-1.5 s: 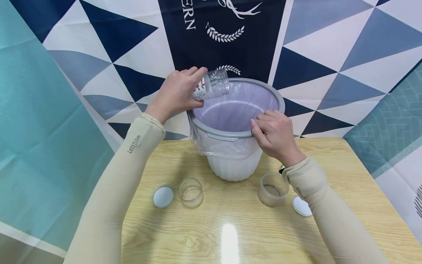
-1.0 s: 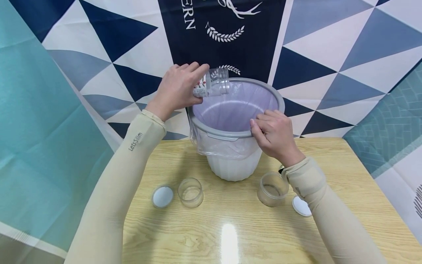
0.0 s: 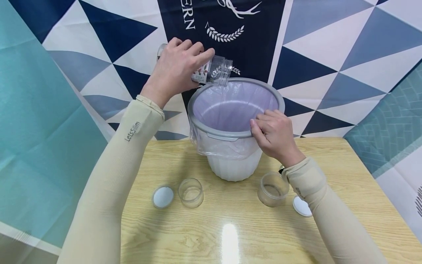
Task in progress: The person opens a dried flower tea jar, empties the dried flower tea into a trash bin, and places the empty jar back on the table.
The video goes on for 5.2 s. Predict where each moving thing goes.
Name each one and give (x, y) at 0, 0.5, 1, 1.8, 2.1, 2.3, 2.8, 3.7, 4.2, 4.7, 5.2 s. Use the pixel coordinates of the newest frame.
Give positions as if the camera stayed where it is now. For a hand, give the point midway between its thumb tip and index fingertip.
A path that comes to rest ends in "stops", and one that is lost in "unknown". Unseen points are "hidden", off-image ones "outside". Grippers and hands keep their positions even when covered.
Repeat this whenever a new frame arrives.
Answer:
left hand: (213, 68) (211, 67) (211, 64) (215, 60) (218, 60) (218, 60) (217, 60) (218, 58) (219, 57) (220, 61) (222, 63)

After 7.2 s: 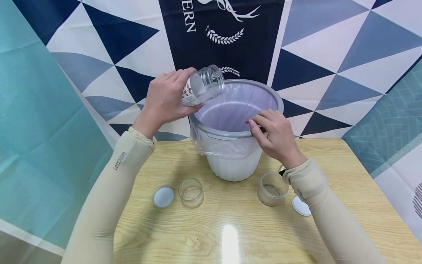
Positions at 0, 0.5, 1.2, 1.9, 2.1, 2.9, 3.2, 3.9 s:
clear plastic tea jar: (193, 89) (192, 104) (218, 150) (230, 174) (230, 179) (231, 185) stops
left hand: (206, 88) (203, 109) (228, 151) (238, 176) (238, 181) (239, 186) stops
right hand: (257, 123) (248, 121) (231, 141) (235, 168) (234, 173) (234, 180) stops

